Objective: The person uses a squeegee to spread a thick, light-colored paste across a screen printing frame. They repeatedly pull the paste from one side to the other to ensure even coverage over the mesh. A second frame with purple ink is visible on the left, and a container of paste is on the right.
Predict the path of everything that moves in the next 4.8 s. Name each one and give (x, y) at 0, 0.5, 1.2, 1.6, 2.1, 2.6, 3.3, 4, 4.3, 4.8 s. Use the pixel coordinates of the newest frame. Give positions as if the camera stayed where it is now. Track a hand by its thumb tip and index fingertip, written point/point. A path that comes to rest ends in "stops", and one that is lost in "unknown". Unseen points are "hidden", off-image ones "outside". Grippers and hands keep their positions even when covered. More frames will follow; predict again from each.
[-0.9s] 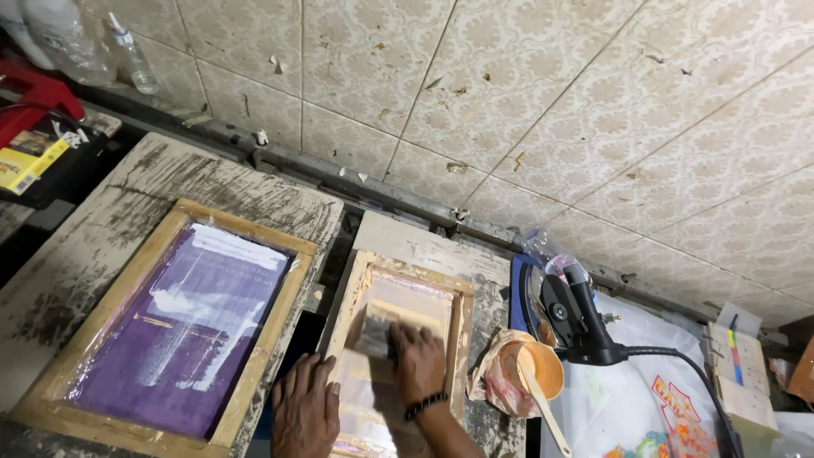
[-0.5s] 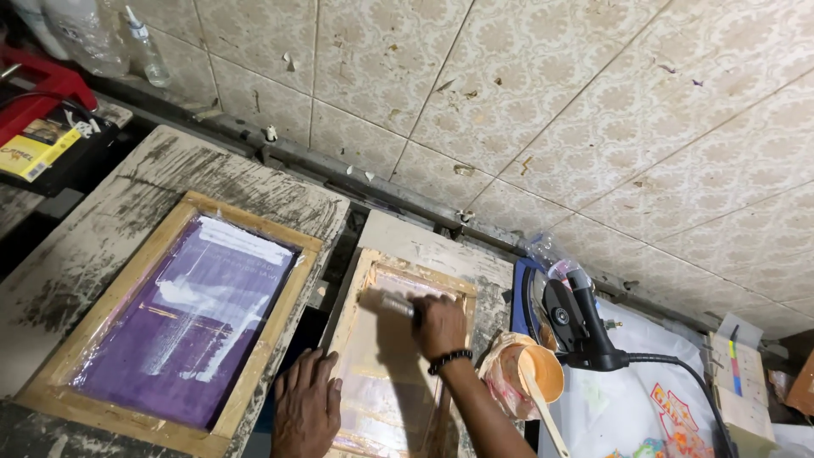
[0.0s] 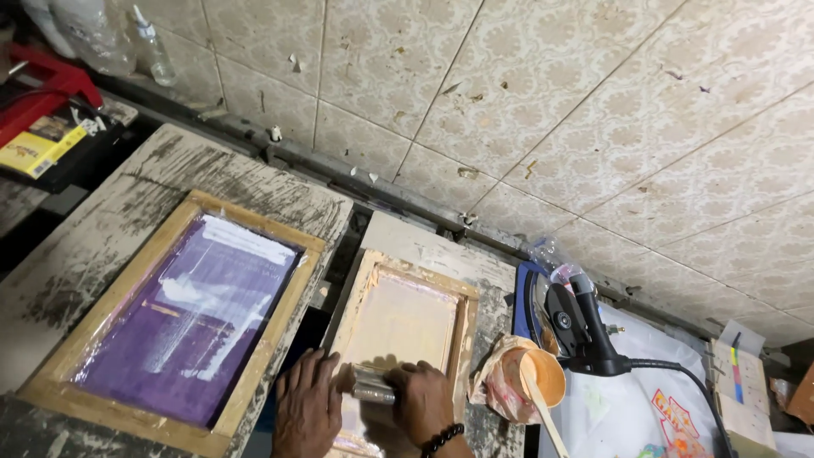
small metal-handled squeegee: (380, 387) (379, 369) (391, 360) (402, 326) (405, 329) (383, 388) (395, 372) (384, 373) (384, 351) (416, 292)
right hand: (398, 378)/(387, 378) (392, 380)/(390, 353) (406, 353)/(397, 344) (413, 333)/(407, 317) (422, 326)/(411, 327) (395, 381)/(390, 378) (408, 366)/(399, 360) (397, 365)/(389, 363) (394, 354)/(395, 334) (438, 296)/(426, 287)

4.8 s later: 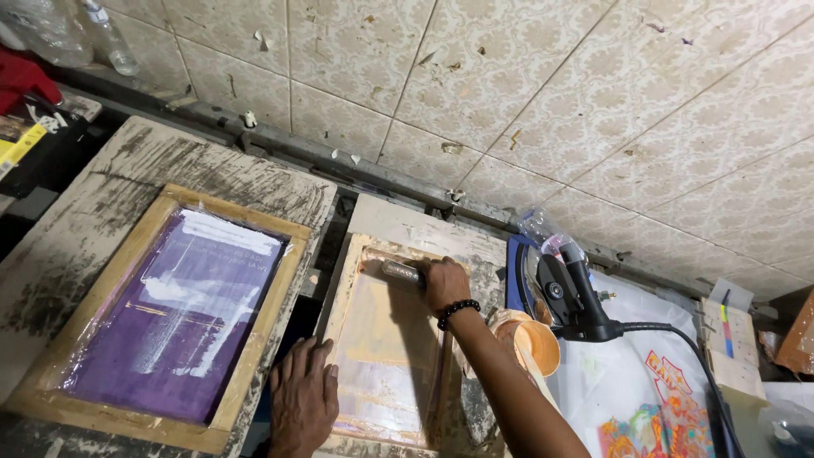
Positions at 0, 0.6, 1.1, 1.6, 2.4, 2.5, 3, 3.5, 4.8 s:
small metal-handled squeegee: (406, 272) (393, 336) (395, 331) (378, 334) (382, 359) (390, 342) (391, 336) (387, 313) (407, 280)
right hand: (428, 274)/(416, 266) (414, 335)/(401, 326) (397, 349)/(402, 340) (384, 344)/(386, 317) (394, 348)/(390, 349) (402, 337)/(398, 336) (405, 332)/(393, 322) (401, 305)/(394, 305) (427, 284)/(413, 275)

